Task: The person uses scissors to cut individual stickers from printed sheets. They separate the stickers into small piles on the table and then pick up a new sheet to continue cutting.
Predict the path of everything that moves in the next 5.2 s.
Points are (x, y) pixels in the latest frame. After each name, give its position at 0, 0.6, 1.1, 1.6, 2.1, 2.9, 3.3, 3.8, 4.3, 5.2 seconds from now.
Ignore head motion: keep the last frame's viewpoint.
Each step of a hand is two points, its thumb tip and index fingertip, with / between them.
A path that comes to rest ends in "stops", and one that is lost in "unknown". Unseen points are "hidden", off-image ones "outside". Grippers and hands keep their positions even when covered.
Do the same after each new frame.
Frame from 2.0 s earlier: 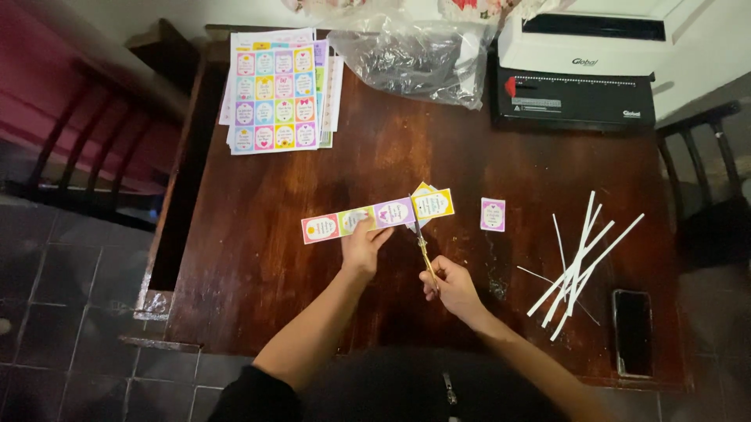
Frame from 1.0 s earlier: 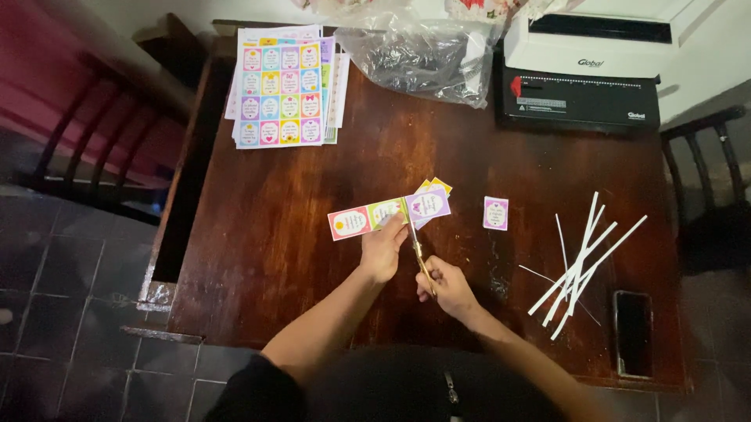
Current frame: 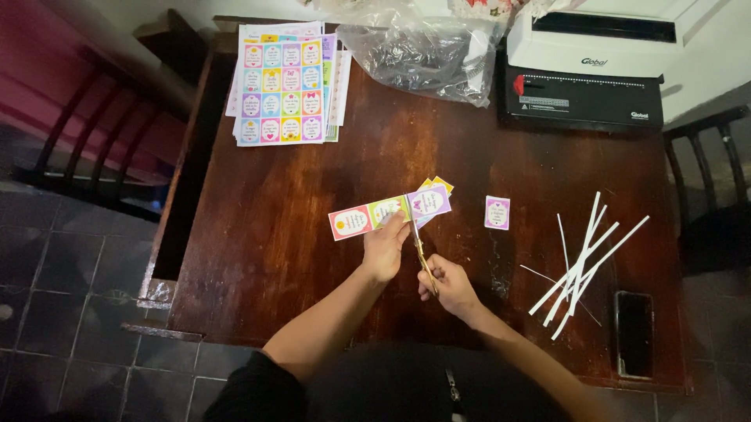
gold-handled scissors: (420, 250) (419, 248) (424, 244) (411, 256) (416, 251) (417, 249) (417, 249) (417, 249) (421, 245) (479, 279)
small stack of cut stickers: (438, 186) (438, 186) (438, 186) (438, 186) (438, 186) (438, 186) (438, 186) (438, 186) (438, 186) (463, 199)
left hand: (399, 212)/(406, 207) (400, 213)/(406, 210) (364, 221)/(366, 218) (372, 217)/(376, 211) (387, 215)/(392, 209) (392, 215)/(396, 209) (391, 215)/(395, 209) (392, 215)/(395, 209) (397, 238)/(388, 194) (430, 221)/(410, 195)
right hand: (418, 272)/(425, 279) (418, 274)/(424, 279) (422, 268)/(428, 275) (412, 283)/(419, 289) (416, 274)/(423, 281) (416, 272)/(423, 279) (416, 273)/(423, 280) (415, 274)/(422, 281) (419, 269)/(428, 276) (495, 303)/(499, 293)

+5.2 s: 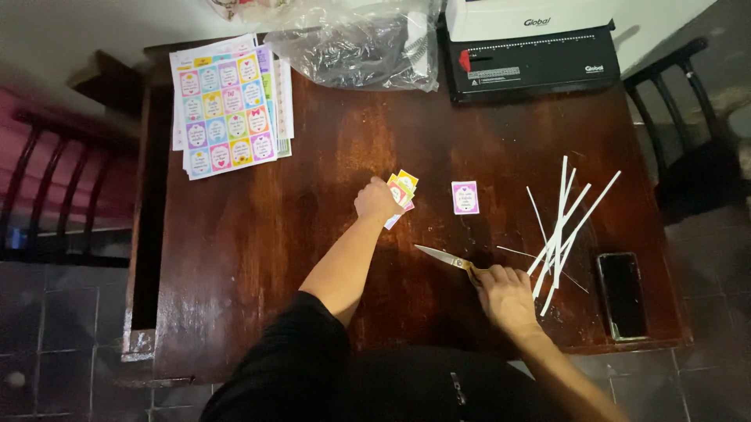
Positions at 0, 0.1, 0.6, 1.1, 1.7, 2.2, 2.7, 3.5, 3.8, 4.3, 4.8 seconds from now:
gold-handled scissors: (460, 263) (457, 260) (452, 252) (447, 245) stops
small stack of cut stickers: (400, 195) (400, 193) (381, 193) (381, 193) (383, 185) (386, 189) (423, 168) (443, 156) (452, 158) (451, 156) (466, 148)
left hand: (403, 213)/(378, 191) (401, 212)/(384, 196) (385, 199)/(381, 178) (389, 189)/(380, 175) (385, 194)/(381, 173) (389, 196)/(385, 180) (386, 209)/(383, 198) (378, 222)/(375, 215) (376, 223)/(372, 215) (352, 206)/(347, 197) (253, 153)/(251, 132)
right hand: (479, 284)/(482, 272) (467, 277)/(472, 262) (393, 202)/(393, 183) (391, 201)/(389, 188) (389, 193)/(387, 187) (392, 196)/(393, 189) (425, 173)/(439, 157) (443, 161)/(455, 149) (453, 163)/(465, 150) (446, 163)/(464, 139) (432, 260)/(442, 236)

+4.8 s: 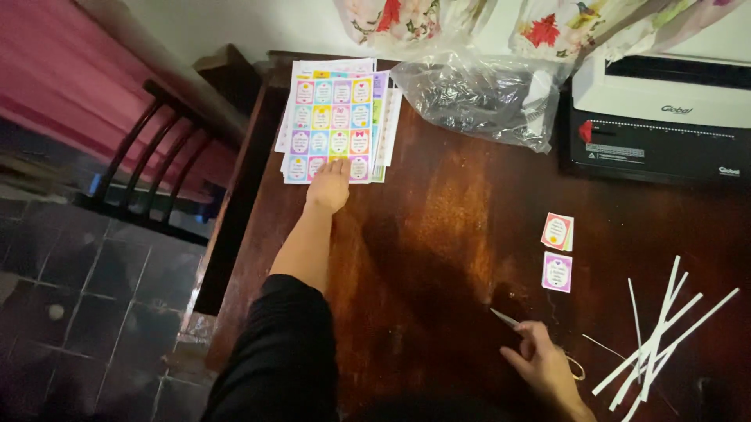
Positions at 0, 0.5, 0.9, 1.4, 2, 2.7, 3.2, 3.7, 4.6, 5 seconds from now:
gold-handled scissors: (523, 329) (523, 329) (523, 329) (523, 329) (523, 329) (523, 329) (523, 329) (523, 329) (531, 356) (526, 378)
pastel sticker sheet with white oval labels: (331, 128) (401, 216) (443, 271) (438, 275) (435, 274) (346, 153) (322, 132) stops
bright thank-you sticker sheet: hidden (332, 122) (333, 128) (330, 120) (329, 120) (183, 235) (327, 239) (449, 318) (400, 338) (406, 322)
left hand: (342, 181)/(345, 160) (401, 287)/(405, 283) (315, 164)/(296, 153) (317, 165)/(278, 153) (312, 167)/(272, 156) (150, 306)/(147, 299) (281, 295)/(276, 284) (391, 342)/(391, 316) (354, 355)/(356, 333) (364, 341)/(366, 325)
right hand: (504, 350)/(521, 327) (455, 267)/(447, 268) (474, 313)/(477, 303) (471, 318)/(473, 307) (468, 318)/(471, 304) (375, 184)/(383, 172) (392, 299)/(386, 280) (497, 365)/(504, 354) (560, 397)/(563, 390) outside/(556, 418)

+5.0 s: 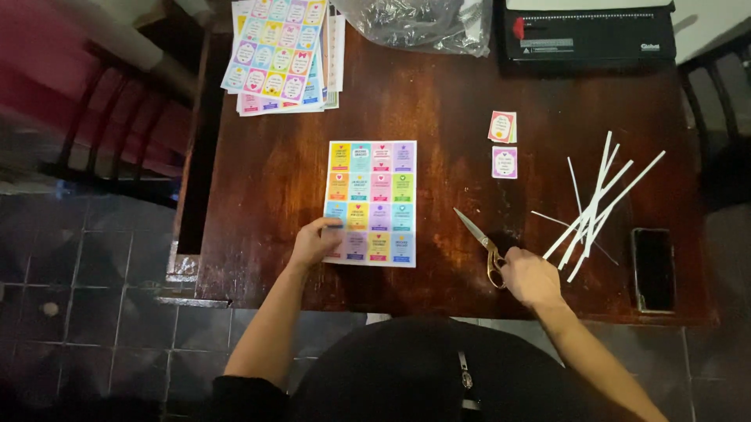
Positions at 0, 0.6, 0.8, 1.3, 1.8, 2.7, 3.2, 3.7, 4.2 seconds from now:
gold-handled scissors: (486, 243) (477, 251) (477, 256) (479, 276) (466, 261) stops
bright thank-you sticker sheet: (371, 203) (382, 208) (389, 214) (375, 151) (377, 139) (383, 140) stops
left hand: (339, 237)/(339, 224) (354, 230)/(353, 220) (356, 231)/(359, 222) (344, 196)/(348, 179) (347, 198)/(342, 167) (352, 202)/(348, 171) stops
right hand: (506, 267)/(511, 263) (483, 286)/(486, 283) (479, 294)/(474, 287) (480, 312)/(479, 314) (467, 303)/(467, 299) (468, 309)/(469, 302) (472, 307)/(470, 302) stops

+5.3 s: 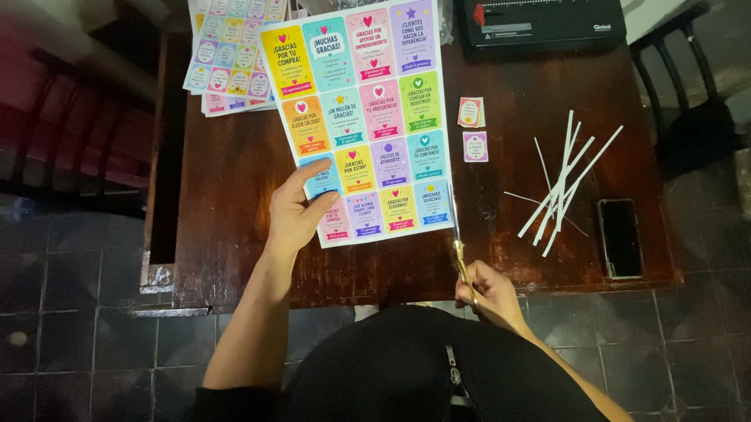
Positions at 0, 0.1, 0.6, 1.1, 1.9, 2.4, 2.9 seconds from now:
gold-handled scissors: (459, 247) (459, 247) (457, 247) (459, 247) (464, 247) (462, 240) (470, 231)
bright thank-you sticker sheet: (361, 129) (361, 129) (360, 129) (373, 140) (384, 150) (384, 153) (400, 168)
left hand: (335, 197)/(329, 165) (334, 196)/(328, 165) (334, 196)/(328, 164) (340, 205)/(335, 173) (347, 211)/(344, 180) (349, 212)/(347, 182) (355, 221)/(356, 190)
right hand: (457, 289)/(462, 287) (456, 290)/(461, 287) (453, 286)/(461, 285) (460, 282)/(458, 279) (455, 276)/(461, 276) (457, 274)/(462, 276) (460, 258)/(464, 260)

